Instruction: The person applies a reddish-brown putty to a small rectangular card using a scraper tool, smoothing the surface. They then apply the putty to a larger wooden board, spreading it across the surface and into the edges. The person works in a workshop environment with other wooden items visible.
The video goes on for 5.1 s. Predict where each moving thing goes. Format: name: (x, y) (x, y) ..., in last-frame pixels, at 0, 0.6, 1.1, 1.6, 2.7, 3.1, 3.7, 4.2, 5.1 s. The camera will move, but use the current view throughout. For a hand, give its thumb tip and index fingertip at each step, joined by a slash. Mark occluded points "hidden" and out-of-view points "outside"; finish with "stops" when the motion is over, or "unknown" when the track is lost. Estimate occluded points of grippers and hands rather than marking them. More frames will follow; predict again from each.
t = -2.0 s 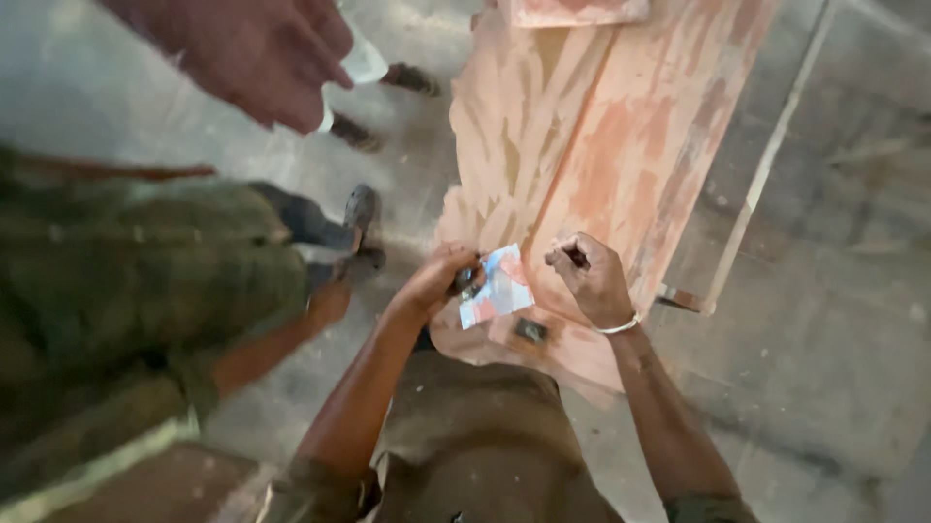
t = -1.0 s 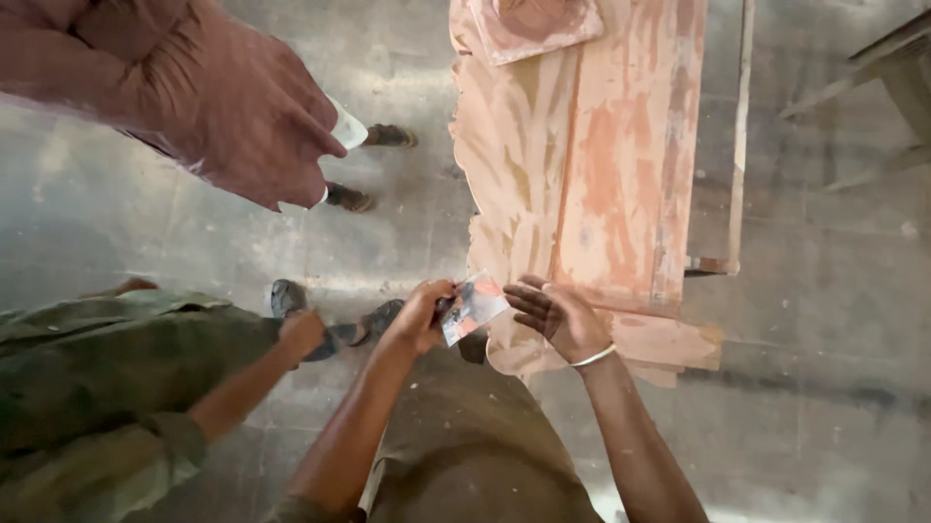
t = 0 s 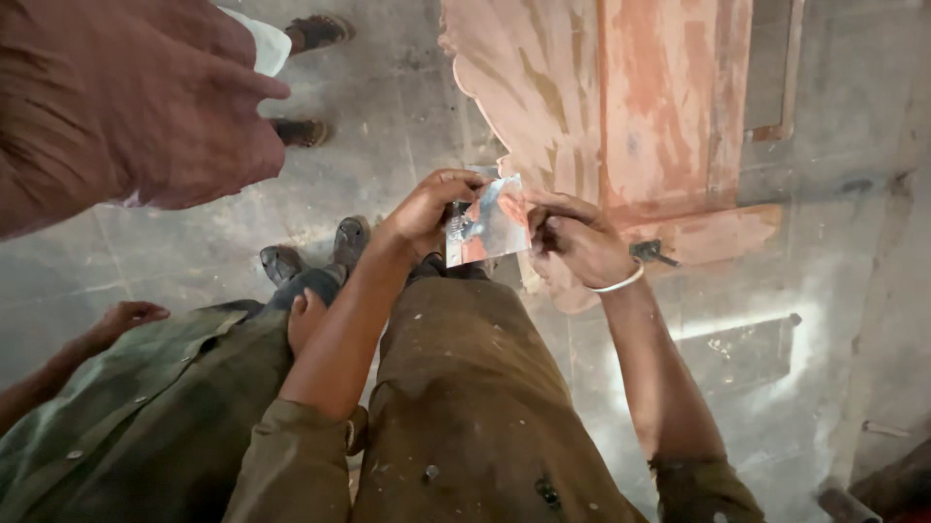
small rectangular metal putty scraper: (487, 222) (503, 228) (502, 240) (503, 224) (551, 204) (537, 215) (566, 243) (554, 170) outside
left hand: (472, 196)/(494, 191) (496, 197)/(514, 193) (489, 211)/(507, 211) (487, 195)/(505, 193) (514, 176)/(532, 175) (508, 188)/(525, 183) (542, 207)/(558, 209) (536, 150)/(551, 145) outside
right hand: (554, 223)/(532, 199) (552, 248)/(527, 213) (545, 255)/(524, 193) (536, 250)/(531, 181) (599, 195)/(566, 135) (604, 182)/(591, 177) (620, 212)/(606, 195) (642, 208)/(621, 175) outside

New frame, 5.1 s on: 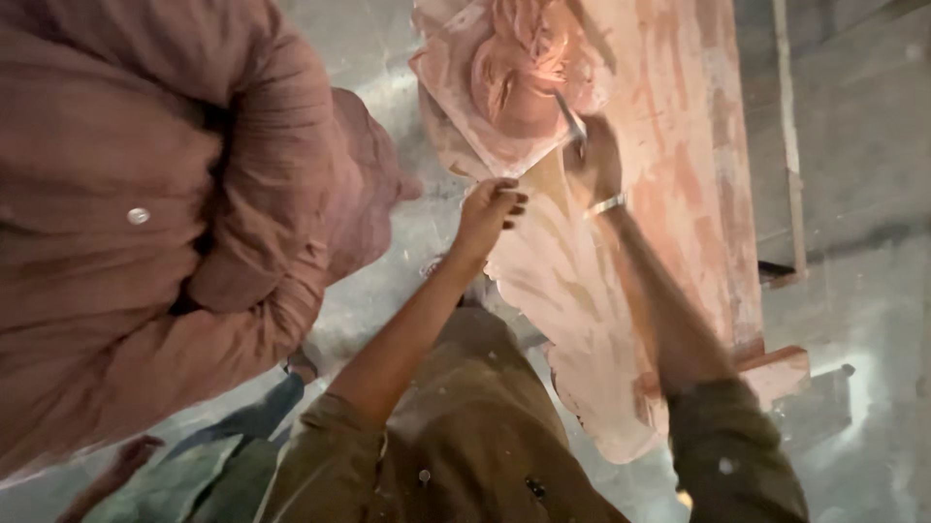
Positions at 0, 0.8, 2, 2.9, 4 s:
small rectangular metal putty scraper: (570, 119) (497, 112) (519, 115) (495, 108) (515, 114)
left hand: (511, 200)/(517, 190) (470, 162)/(471, 168) (463, 143)/(465, 148) (463, 124)/(460, 107) (466, 187)/(462, 172)
right hand: (575, 145)/(566, 116) (515, 125)/(494, 120) (540, 144)/(536, 128) (494, 143)/(489, 130) (518, 134)/(511, 128)

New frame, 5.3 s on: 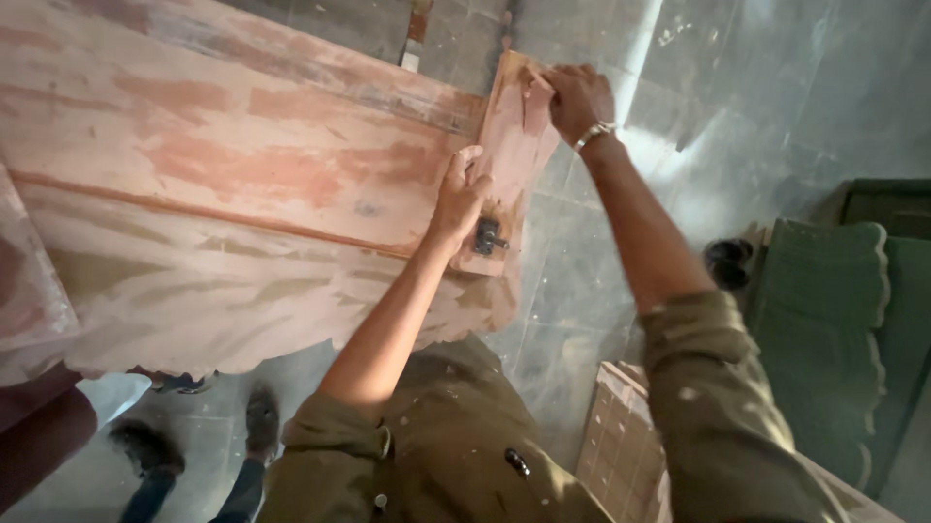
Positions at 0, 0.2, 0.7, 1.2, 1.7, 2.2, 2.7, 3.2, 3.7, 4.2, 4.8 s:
small rectangular metal putty scraper: (541, 84) (524, 133) (521, 109) (501, 154) (530, 146) (508, 183) (525, 159) (513, 186) (517, 189) (507, 172) (501, 191)
left hand: (486, 175)/(479, 146) (480, 169)/(477, 142) (468, 170)/(461, 146) (458, 173)/(453, 147) (458, 178)/(454, 156) (462, 184)/(458, 162) (459, 189)/(452, 170) (461, 196)/(459, 187) (454, 208)/(450, 199) (457, 226)/(452, 216) (466, 257)/(451, 247)
right hand: (558, 97)/(547, 88) (541, 140)/(526, 124) (535, 114)/(520, 97) (521, 161)/(505, 141) (549, 155)/(542, 140) (526, 182)/(511, 167) (549, 162)/(537, 146) (525, 183)/(518, 174) (544, 199)/(514, 181) (529, 176)/(521, 169) (507, 194)/(488, 190)

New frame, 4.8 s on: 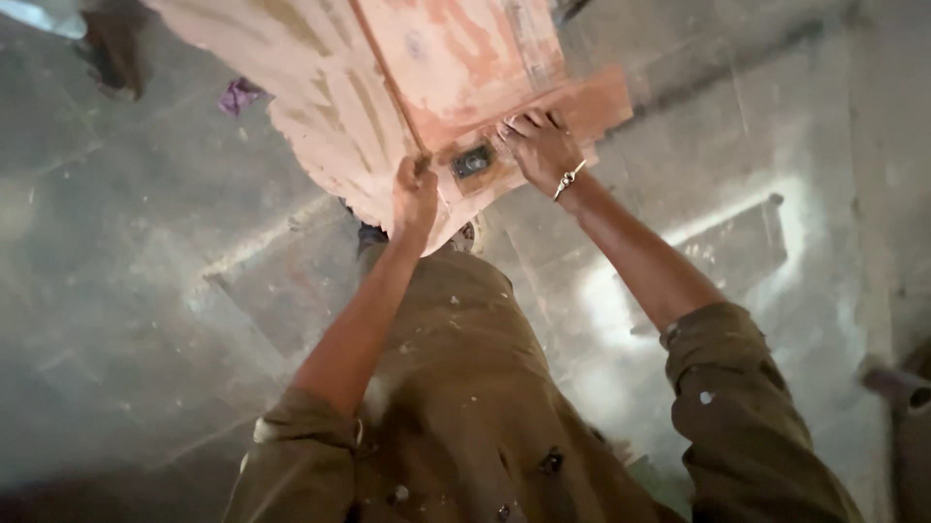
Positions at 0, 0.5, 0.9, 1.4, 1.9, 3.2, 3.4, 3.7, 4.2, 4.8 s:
small rectangular metal putty scraper: (509, 138) (567, 101) (593, 98) (526, 164) (483, 178) (541, 153) (507, 179) (563, 129) (510, 129) (525, 153)
left hand: (431, 169)/(429, 152) (434, 188)/(434, 184) (448, 181)/(448, 173) (437, 166)/(435, 159) (428, 196)/(425, 188) (440, 196)/(440, 191) (445, 187)/(445, 183) (442, 194)/(444, 188) (430, 191)/(432, 188) (424, 196)/(427, 192)
right hand: (511, 144)/(501, 128) (547, 132)/(532, 109) (575, 121)/(574, 114) (515, 176)/(508, 165) (488, 194)/(471, 184) (532, 165)/(520, 145) (517, 193)/(504, 177) (548, 127)/(549, 123) (505, 140)/(498, 128) (522, 169)/(512, 162)

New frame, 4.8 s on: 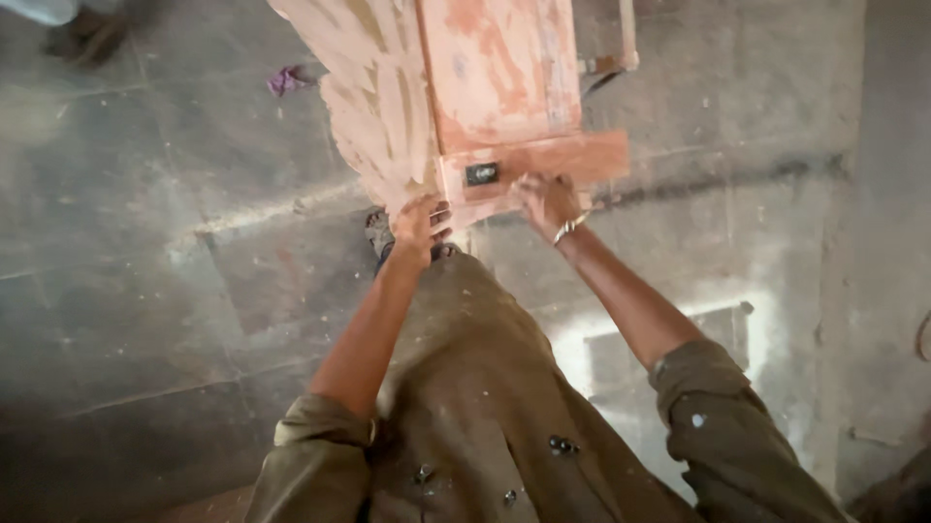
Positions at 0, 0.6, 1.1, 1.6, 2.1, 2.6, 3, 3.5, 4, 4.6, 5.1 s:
small rectangular metal putty scraper: (529, 187) (543, 189) (547, 186) (435, 87) (216, 50) outside outside outside outside outside outside
left hand: (432, 201)/(435, 200) (449, 201)/(455, 202) (409, 214)/(416, 210) (297, 137)/(307, 148) (126, 112)/(124, 114) (71, 14)/(81, 12) outside outside outside outside outside
right hand: (524, 200)/(516, 192) (545, 198)/(546, 192) (536, 189)/(541, 188) (432, 91)/(435, 88) (209, 56)/(231, 61) outside outside outside outside outside outside

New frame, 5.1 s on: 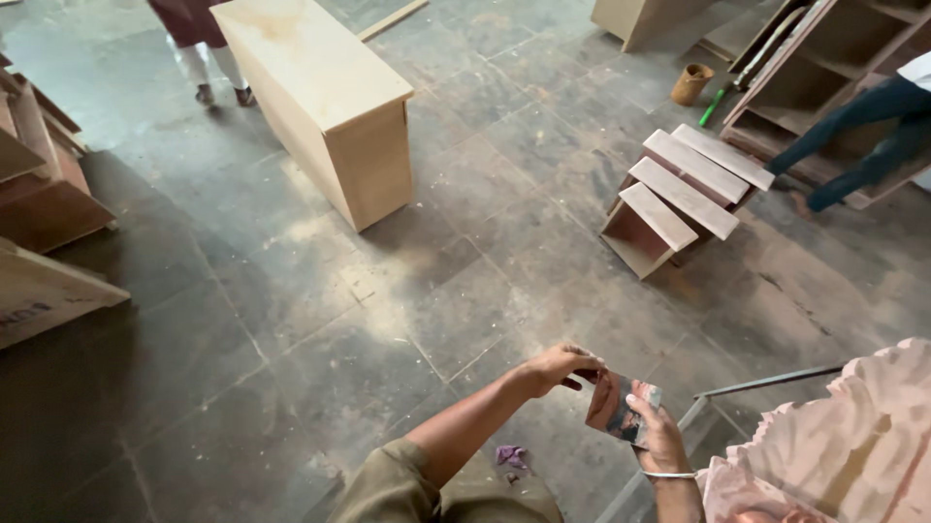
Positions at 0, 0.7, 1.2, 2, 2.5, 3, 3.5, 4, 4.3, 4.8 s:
small rectangular metal putty scraper: (621, 407) (616, 400) (611, 402) (625, 392) (642, 371) (644, 356) (605, 337) (596, 314) (589, 304) (588, 301)
left hand: (599, 362)/(603, 370) (592, 363)/(596, 366) (587, 367)/(589, 370) (599, 354)/(602, 356) (608, 340)/(606, 346) (605, 332)/(603, 332) (582, 297)/(586, 304) (560, 278)/(566, 283) (572, 268)/(577, 276) (572, 266)/(571, 278)
right hand: (635, 399)/(631, 383) (626, 390)/(621, 376) (623, 390)/(614, 377) (636, 382)/(630, 369) (656, 365)/(648, 349) (659, 349)/(653, 335) (617, 330)/(616, 319) (606, 308)/(605, 300) (602, 298)/(602, 288) (599, 294)/(600, 285)

